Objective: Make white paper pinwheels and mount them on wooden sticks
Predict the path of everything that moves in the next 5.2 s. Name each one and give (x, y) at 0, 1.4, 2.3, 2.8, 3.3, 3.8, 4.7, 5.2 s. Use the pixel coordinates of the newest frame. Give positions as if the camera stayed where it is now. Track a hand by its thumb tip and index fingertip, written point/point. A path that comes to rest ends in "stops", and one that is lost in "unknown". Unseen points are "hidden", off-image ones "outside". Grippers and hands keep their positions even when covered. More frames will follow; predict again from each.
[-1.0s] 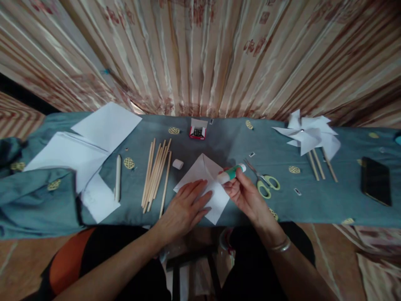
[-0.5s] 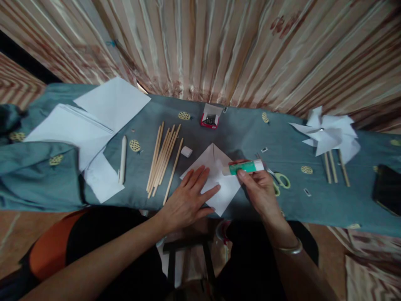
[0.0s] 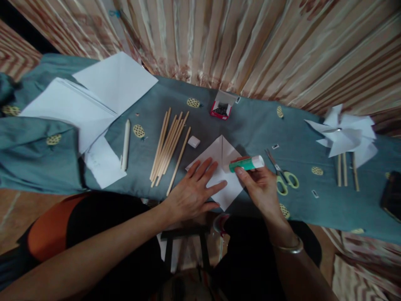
green and white glue stick: (245, 165) (234, 159) (229, 166) (232, 167) (235, 169) (236, 164) (255, 154) (251, 159)
white glue stick cap: (194, 141) (194, 141) (194, 141) (194, 141) (194, 141) (194, 141) (205, 149) (212, 155)
right hand: (236, 169)/(237, 163) (224, 167)/(228, 165) (221, 174)/(223, 165) (224, 175)/(226, 168) (228, 176)/(228, 169) (227, 172)/(229, 165) (250, 157)/(249, 153) (248, 164)/(247, 155)

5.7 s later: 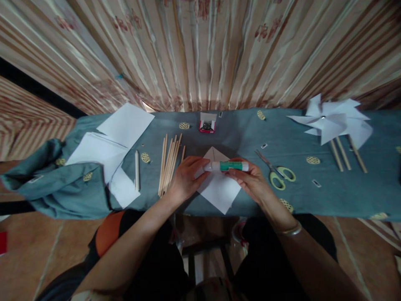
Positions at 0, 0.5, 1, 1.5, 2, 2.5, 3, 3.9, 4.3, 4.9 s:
green and white glue stick: (231, 166) (231, 169) (224, 174) (164, 149) (152, 154) stops
white glue stick cap: (207, 167) (211, 169) (208, 176) (154, 161) (151, 164) (148, 166) stops
left hand: (208, 171)/(211, 163) (211, 174)/(213, 166) (213, 182)/(214, 172) (162, 159)/(161, 155) (163, 165)/(154, 155) (215, 204)/(218, 196) (212, 194)/(216, 193) (215, 188)/(214, 191) stops
right hand: (229, 171)/(231, 163) (228, 173)/(228, 166) (221, 180)/(221, 172) (230, 172)/(225, 166) (231, 170)/(226, 167) (232, 178)/(222, 175) (231, 189)/(224, 186) (232, 189)/(219, 184) (232, 190)/(216, 182) (229, 187)/(217, 180)

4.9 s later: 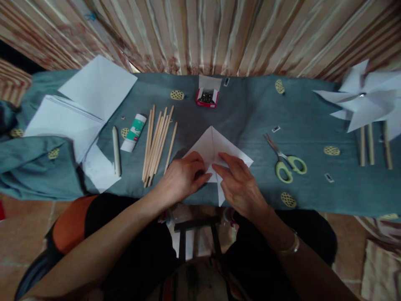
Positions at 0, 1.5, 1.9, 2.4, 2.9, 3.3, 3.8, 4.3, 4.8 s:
white paper square with diagonal cuts: (213, 161) (212, 162) (215, 165) (221, 173) (221, 173) (221, 171) stops
left hand: (210, 176)/(205, 176) (198, 171)/(203, 170) (218, 196)/(216, 182) (210, 197)/(210, 195) (208, 196)/(212, 194) (208, 198)/(219, 194) (208, 195)/(215, 190) stops
right hand: (225, 176)/(212, 167) (240, 170)/(239, 159) (242, 177)/(238, 164) (241, 192)/(223, 182) (228, 190)/(224, 190) (224, 183)/(226, 180) (226, 184)/(221, 180) (228, 184)/(217, 177) (227, 183)/(213, 175)

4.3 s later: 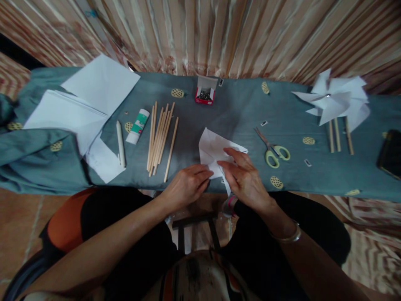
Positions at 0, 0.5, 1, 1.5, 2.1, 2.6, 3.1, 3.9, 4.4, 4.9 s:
left hand: (209, 179)/(214, 176) (209, 180)/(213, 177) (209, 180)/(214, 177) (208, 182)/(213, 179) (201, 170)/(205, 168) (205, 165)/(216, 160) (192, 154)/(197, 150) (212, 175)/(210, 175) (212, 182)/(212, 182) (214, 183)/(220, 178)
right hand: (226, 169)/(215, 164) (225, 169)/(212, 163) (223, 171)/(212, 163) (219, 170)/(207, 162) (236, 150)/(234, 137) (237, 162)/(231, 158) (238, 162)/(232, 156) (244, 165)/(234, 158) (228, 174)/(227, 173) (226, 168)/(224, 171)

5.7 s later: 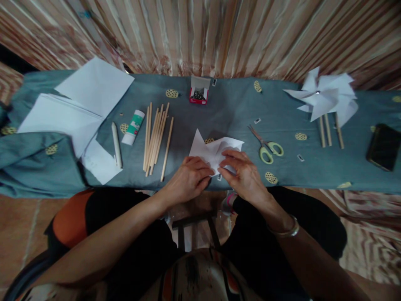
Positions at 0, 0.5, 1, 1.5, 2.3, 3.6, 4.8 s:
left hand: (210, 178)/(215, 176) (209, 177)/(215, 177) (209, 178)/(216, 177) (209, 177)/(215, 177) (214, 179)/(215, 166) stops
right hand: (221, 167)/(219, 168) (221, 168)/(218, 169) (223, 166)/(214, 162) (221, 168)/(209, 158) (221, 166)/(208, 158) (237, 154)/(243, 141) (235, 151)/(239, 148)

